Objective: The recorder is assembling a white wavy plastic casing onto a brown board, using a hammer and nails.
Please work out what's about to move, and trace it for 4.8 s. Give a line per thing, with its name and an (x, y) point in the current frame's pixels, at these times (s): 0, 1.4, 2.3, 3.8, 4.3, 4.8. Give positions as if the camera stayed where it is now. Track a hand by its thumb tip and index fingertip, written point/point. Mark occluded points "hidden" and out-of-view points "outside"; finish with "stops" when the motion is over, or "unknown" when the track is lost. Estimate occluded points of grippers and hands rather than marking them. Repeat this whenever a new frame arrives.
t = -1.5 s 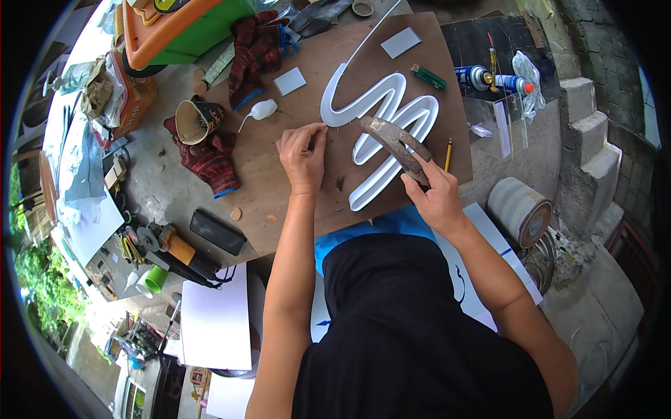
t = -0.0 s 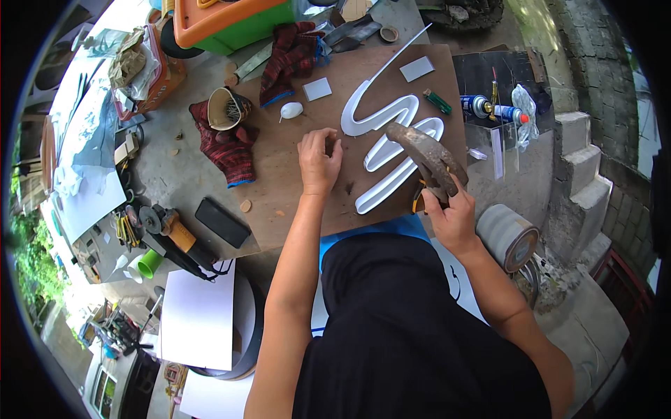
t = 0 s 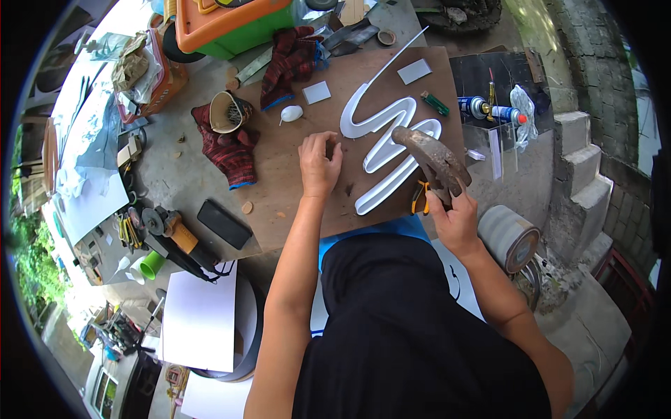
claw hammer: (440, 178) (455, 193) (451, 194) (298, 220) (274, 185) (274, 188)
left hand: (337, 145)/(335, 138) (323, 159)/(316, 147) (327, 137)/(331, 118) (307, 248)/(299, 252) (284, 210)/(277, 217) (277, 221)/(262, 214)
right hand: (429, 192)/(437, 170) (443, 207)/(449, 187) (440, 209)/(446, 188) (387, 227)/(380, 216) (410, 201)/(406, 192) (413, 204)/(410, 195)

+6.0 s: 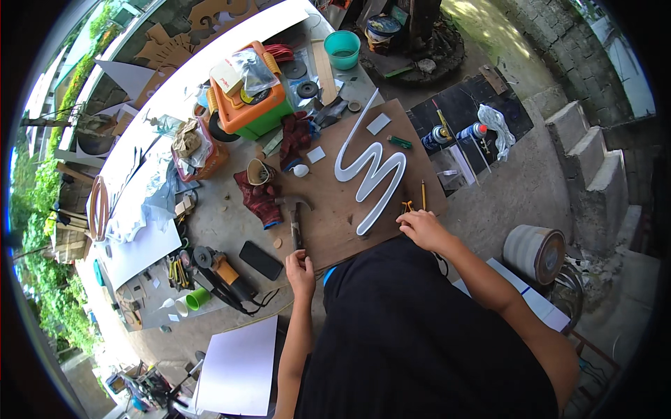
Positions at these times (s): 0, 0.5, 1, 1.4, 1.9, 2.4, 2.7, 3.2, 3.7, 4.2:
left hand: (307, 259)/(303, 251) (289, 263)/(286, 256) (291, 260)/(287, 253) (295, 257)/(291, 250) (309, 258)/(305, 251) (312, 267)/(308, 261) (315, 270)/(310, 264) stops
right hand: (401, 228)/(399, 222) (371, 252)/(370, 245) (368, 257)/(367, 250) (375, 252)/(373, 244) (392, 234)/(389, 228) (394, 229)/(390, 222) (393, 226)/(391, 220) stops

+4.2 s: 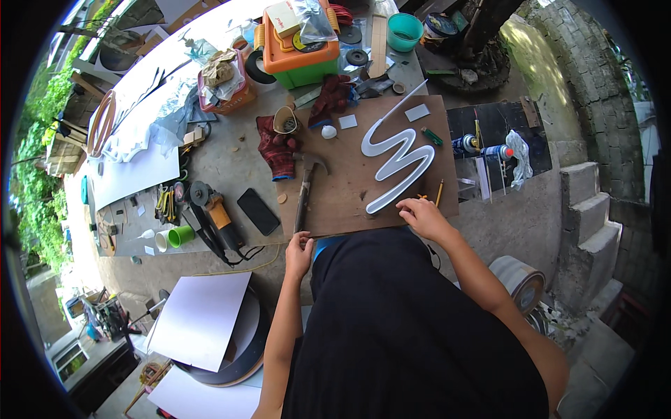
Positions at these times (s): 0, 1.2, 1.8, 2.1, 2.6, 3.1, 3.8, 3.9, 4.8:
left hand: (311, 240)/(308, 234) (314, 239)/(310, 234) (323, 226)/(319, 220) (326, 217)/(322, 210) (345, 201)/(341, 193) (367, 155)/(362, 150) (370, 152)/(367, 154) (370, 152)/(366, 154) (367, 153)/(361, 151)
right hand: (402, 212)/(400, 206) (403, 209)/(402, 203) (408, 205)/(406, 200) (409, 195)/(408, 191) (422, 179)/(427, 185) (420, 182)/(422, 189) stops

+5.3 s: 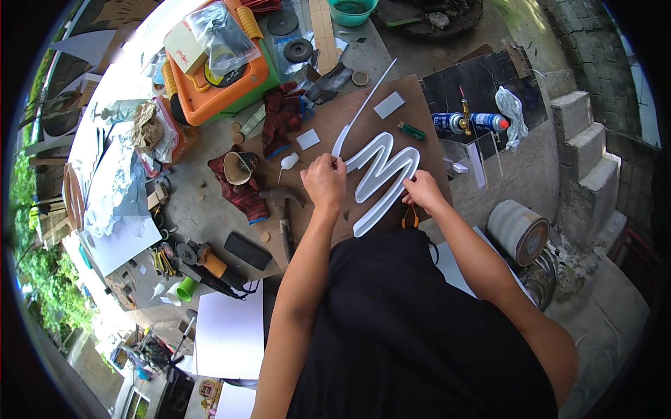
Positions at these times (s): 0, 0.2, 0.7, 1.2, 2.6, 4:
left hand: (338, 160)/(334, 164) (338, 160)/(334, 164) (322, 177)/(317, 174) stops

